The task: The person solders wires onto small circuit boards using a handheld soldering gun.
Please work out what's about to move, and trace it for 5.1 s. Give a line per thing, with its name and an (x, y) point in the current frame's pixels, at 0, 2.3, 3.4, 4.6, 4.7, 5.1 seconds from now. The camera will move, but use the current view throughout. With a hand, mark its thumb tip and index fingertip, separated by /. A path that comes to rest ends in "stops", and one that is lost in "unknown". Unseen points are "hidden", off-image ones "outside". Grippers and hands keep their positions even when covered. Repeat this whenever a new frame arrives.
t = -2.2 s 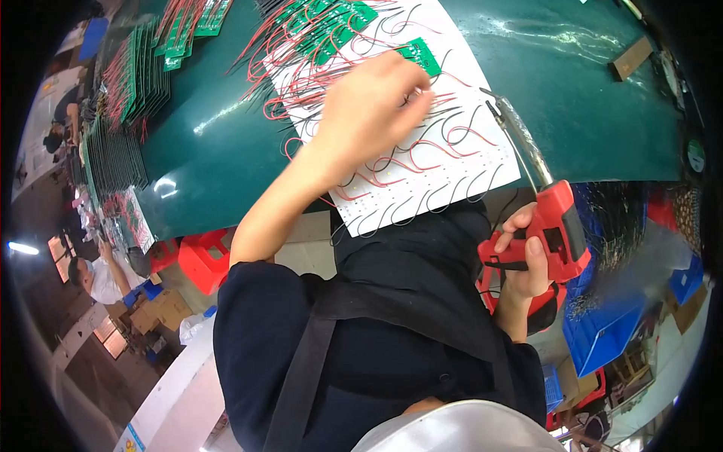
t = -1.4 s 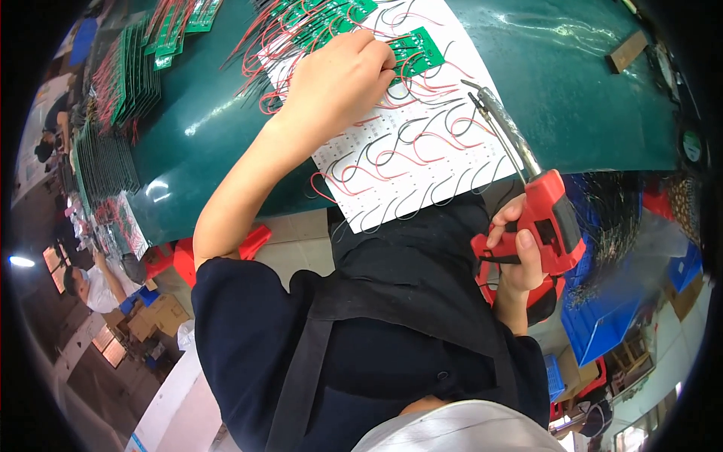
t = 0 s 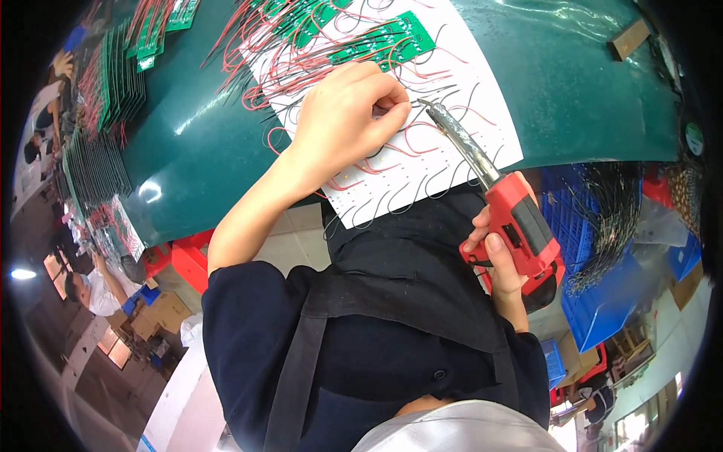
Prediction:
red soldering gun: (508, 200) (501, 209) (473, 200) (525, 208) (543, 218) (498, 216)
green circuit board strip with red and black wires: (385, 44) (385, 44) (385, 44) (334, 53) (330, 53) (322, 60)
left hand: (401, 104)/(396, 100) (343, 117)/(356, 97) (365, 102)/(358, 98) (316, 60)/(307, 60) (309, 61)/(297, 62) (305, 161)/(320, 128)
right hand: (491, 233)/(500, 182) (480, 243)/(493, 184) (448, 231)/(476, 175) (490, 243)/(502, 197) (498, 251)/(523, 194) (475, 260)/(488, 191)

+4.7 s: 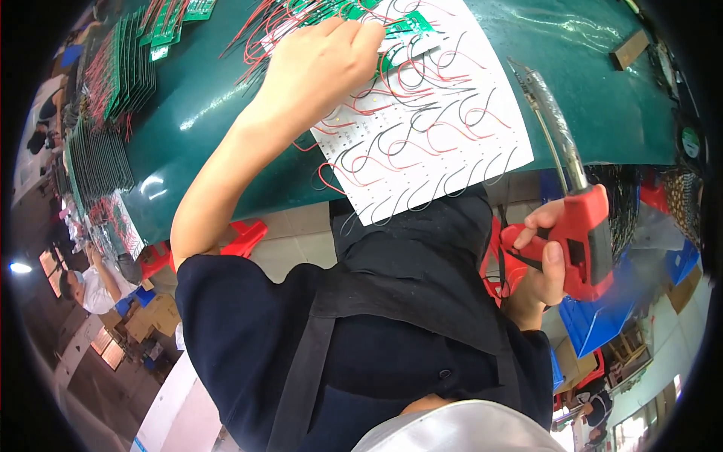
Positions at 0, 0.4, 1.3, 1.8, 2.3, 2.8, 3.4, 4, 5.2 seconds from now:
red soldering gun: (584, 212) (544, 212) (488, 211) (518, 211) (521, 213) (520, 214) (512, 211) (483, 208) (605, 223)
left hand: (366, 49)/(355, 49) (363, 149)/(385, 115) (381, 123)/(371, 122) (380, 126)/(371, 124) (373, 55)/(363, 54) (353, 58)/(347, 50) (348, 133)/(360, 116) (380, 112)/(372, 112) (332, 92)/(326, 87)
right hand: (551, 241)/(563, 193) (528, 251)/(530, 190) (469, 242)/(489, 186) (494, 243)/(492, 208) (493, 249)/(511, 186) (493, 248)/(513, 185) (489, 246)/(492, 202) (462, 241)/(485, 182) (570, 251)/(580, 207)

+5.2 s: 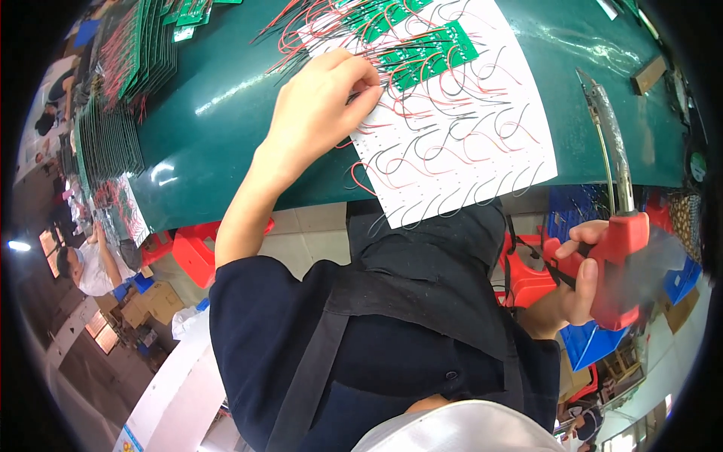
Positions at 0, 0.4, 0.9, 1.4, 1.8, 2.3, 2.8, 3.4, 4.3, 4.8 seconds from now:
red soldering gun: (622, 237) (557, 229) (511, 230) (493, 228) (488, 227) (512, 230) (518, 231) (521, 230) (487, 233) (481, 228)
left hand: (373, 89)/(366, 84) (358, 90)/(358, 81) (372, 143)/(390, 128) (384, 139)/(382, 136) (384, 137)/(383, 134) (386, 138)/(381, 135) (371, 74)/(367, 71) (345, 109)/(345, 94) (376, 145)/(374, 141) (376, 141)/(373, 138)
right hand: (591, 261)/(601, 221) (528, 265)/(541, 217) (489, 269)/(510, 201) (475, 263)/(490, 204) (473, 258)/(487, 204) (485, 266)/(509, 201) (496, 262)/(518, 200) (498, 265)/(511, 206) (469, 267)/(484, 209) (462, 259)/(480, 203)

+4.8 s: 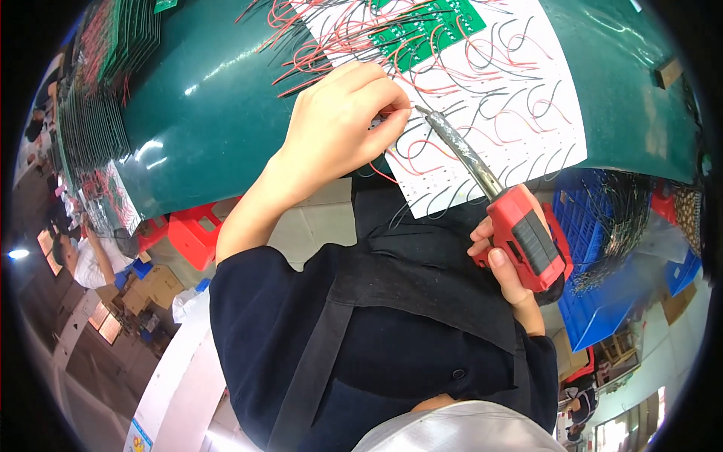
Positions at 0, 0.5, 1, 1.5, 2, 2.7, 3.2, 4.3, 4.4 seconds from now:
red soldering gun: (512, 211) (560, 208) (568, 190) (568, 187) (567, 187) (531, 204) (497, 201) (542, 197) (512, 189)
large white circuit panel with wires: (444, 89) (444, 89) (455, 67) stops
left hand: (397, 108)/(395, 104) (399, 108)/(393, 104) (376, 56)/(372, 46) (366, 35)/(362, 27) (350, 44)/(341, 41) (362, 119)/(372, 105) (365, 110)/(360, 105) stops
right hand: (492, 244)/(511, 183) (536, 252)/(556, 174) (556, 229)/(545, 174) (554, 228)/(539, 183) (552, 227)/(537, 182) (513, 250)/(503, 201) (478, 243)/(494, 175) (524, 251)/(533, 174) (500, 237)/(503, 176)

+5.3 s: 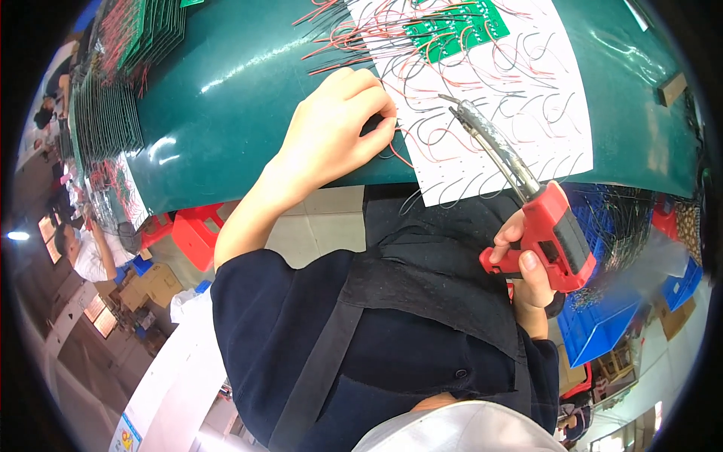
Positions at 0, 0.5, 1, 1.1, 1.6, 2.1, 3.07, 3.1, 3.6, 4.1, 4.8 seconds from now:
red soldering gun: (544, 210) (557, 215) (556, 216) (551, 214) (512, 203) (504, 197) (640, 227) (647, 227) hidden hidden (681, 224)
left hand: (387, 120)/(383, 114) (390, 58)/(384, 53) (363, 86)/(366, 68) (361, 114)/(368, 96) (382, 110)/(379, 101) (385, 103)/(374, 97) (388, 104)/(375, 97) (389, 105)/(375, 99) (361, 101)/(346, 95) outside outside
right hand: (525, 248)/(515, 224) (539, 254)/(527, 228) (538, 254)/(527, 222) (533, 255)/(522, 219) (496, 242)/(500, 190) (486, 234)/(486, 195) (617, 244)/(622, 213) (627, 241)/(635, 213) unknown

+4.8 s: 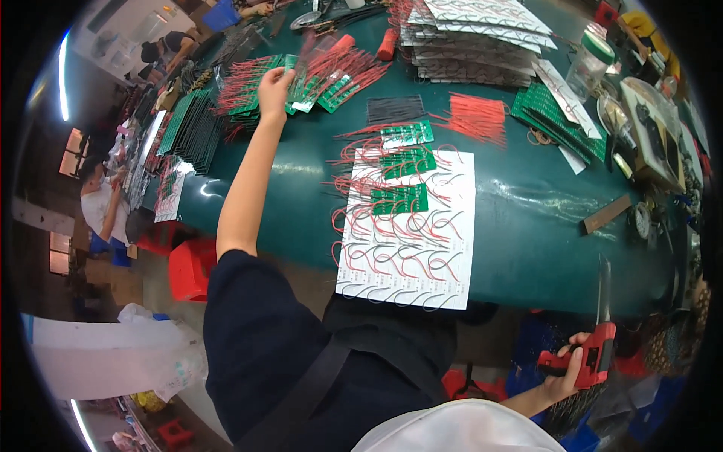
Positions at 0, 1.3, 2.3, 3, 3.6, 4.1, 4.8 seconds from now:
red soldering gun: (599, 337) (526, 331) (505, 340) (495, 368) (483, 371) (497, 376) (510, 366)
green circuit board strip with red and black wires: (293, 77) (431, 205) (422, 224) stops
left hand: (292, 70)/(289, 67) (426, 208)/(426, 206) (425, 251)/(433, 245) (432, 285)/(436, 281) (436, 284)/(437, 283) (438, 285)/(438, 283) (404, 232)/(427, 215)
right hand: (577, 350)/(592, 332) (506, 352)/(529, 314) (485, 358)/(508, 323) (476, 386)/(494, 356) (462, 387)/(484, 358) (474, 390)/(504, 359) (491, 381)/(505, 352)

